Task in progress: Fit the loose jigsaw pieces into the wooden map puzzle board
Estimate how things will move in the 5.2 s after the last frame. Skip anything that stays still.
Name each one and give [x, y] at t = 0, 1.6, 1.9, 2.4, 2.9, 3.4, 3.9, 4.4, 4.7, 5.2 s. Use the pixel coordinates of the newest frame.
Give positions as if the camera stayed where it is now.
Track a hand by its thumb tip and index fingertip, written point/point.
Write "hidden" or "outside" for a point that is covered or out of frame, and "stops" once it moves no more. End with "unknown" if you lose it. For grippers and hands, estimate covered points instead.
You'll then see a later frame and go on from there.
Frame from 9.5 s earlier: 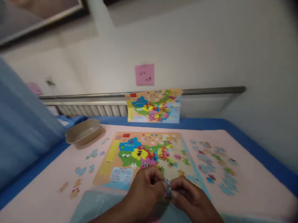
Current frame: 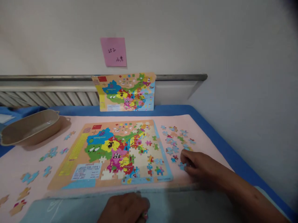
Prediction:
light blue jigsaw piece: [183, 166] [165, 165] [143, 169] [142, 173] [142, 172] [142, 172] [141, 172] [149, 169] [151, 168] [146, 171]
left hand: [136, 210]/[146, 210] [141, 210]/[147, 212] [137, 212]/[148, 210] [143, 208]/[146, 213] [144, 209]/[147, 212] [145, 210]/[146, 212] [144, 209]/[146, 213] [140, 208]/[147, 211] stops
right hand: [192, 169]/[189, 166] [167, 164]/[169, 164] [148, 167]/[147, 169] [146, 171]/[144, 173] [147, 170]/[144, 171] [147, 170]/[145, 171] [147, 168]/[145, 170] [152, 171]/[150, 169] [153, 170]/[151, 169] [152, 173]/[148, 172]

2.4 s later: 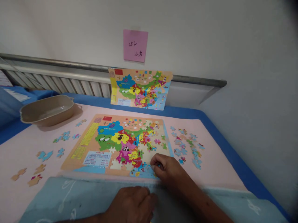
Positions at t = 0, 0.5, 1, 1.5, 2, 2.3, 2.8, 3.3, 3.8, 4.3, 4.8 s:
light blue jigsaw piece: [151, 168] [150, 167] [150, 168] [149, 167] [157, 166] [159, 166] [155, 168] [153, 167] stops
left hand: [152, 201]/[153, 206] [151, 202]/[154, 205] [155, 204]/[154, 205] [153, 203]/[153, 206] [148, 201]/[154, 205] [149, 200]/[155, 204] [150, 201]/[155, 204] [149, 202]/[154, 206] [149, 202]/[154, 206] [144, 202]/[155, 204] [143, 204]/[156, 202]
right hand: [155, 167]/[152, 169] [155, 167]/[152, 167] [155, 167]/[153, 167] [155, 165]/[152, 166] [159, 168]/[158, 167] [161, 168]/[159, 166] [159, 170]/[156, 169] [158, 170]/[154, 169] [159, 169]/[155, 169] [161, 163]/[159, 165] [161, 170]/[159, 175]

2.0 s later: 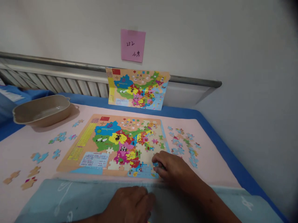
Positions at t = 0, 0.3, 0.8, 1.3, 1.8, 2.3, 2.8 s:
light blue jigsaw piece: [155, 165] [157, 165] [152, 167] [150, 167] stops
right hand: [157, 167]/[156, 166] [158, 167]/[157, 166] [157, 170]/[153, 169] [156, 169]/[152, 169] [156, 169]/[153, 168] [158, 163]/[157, 164] [158, 170]/[157, 174]

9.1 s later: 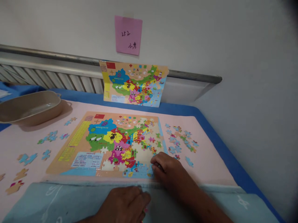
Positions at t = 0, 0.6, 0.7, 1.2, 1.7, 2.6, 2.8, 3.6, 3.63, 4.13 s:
small bunch of colorful jigsaw pieces: [146, 210] [145, 210] [145, 210] [142, 202] [140, 195] stops
left hand: [138, 203]/[149, 202] [140, 201]/[149, 202] [140, 201]/[149, 202] [139, 202]/[148, 202] [134, 191]/[141, 191] [136, 193]/[142, 190] stops

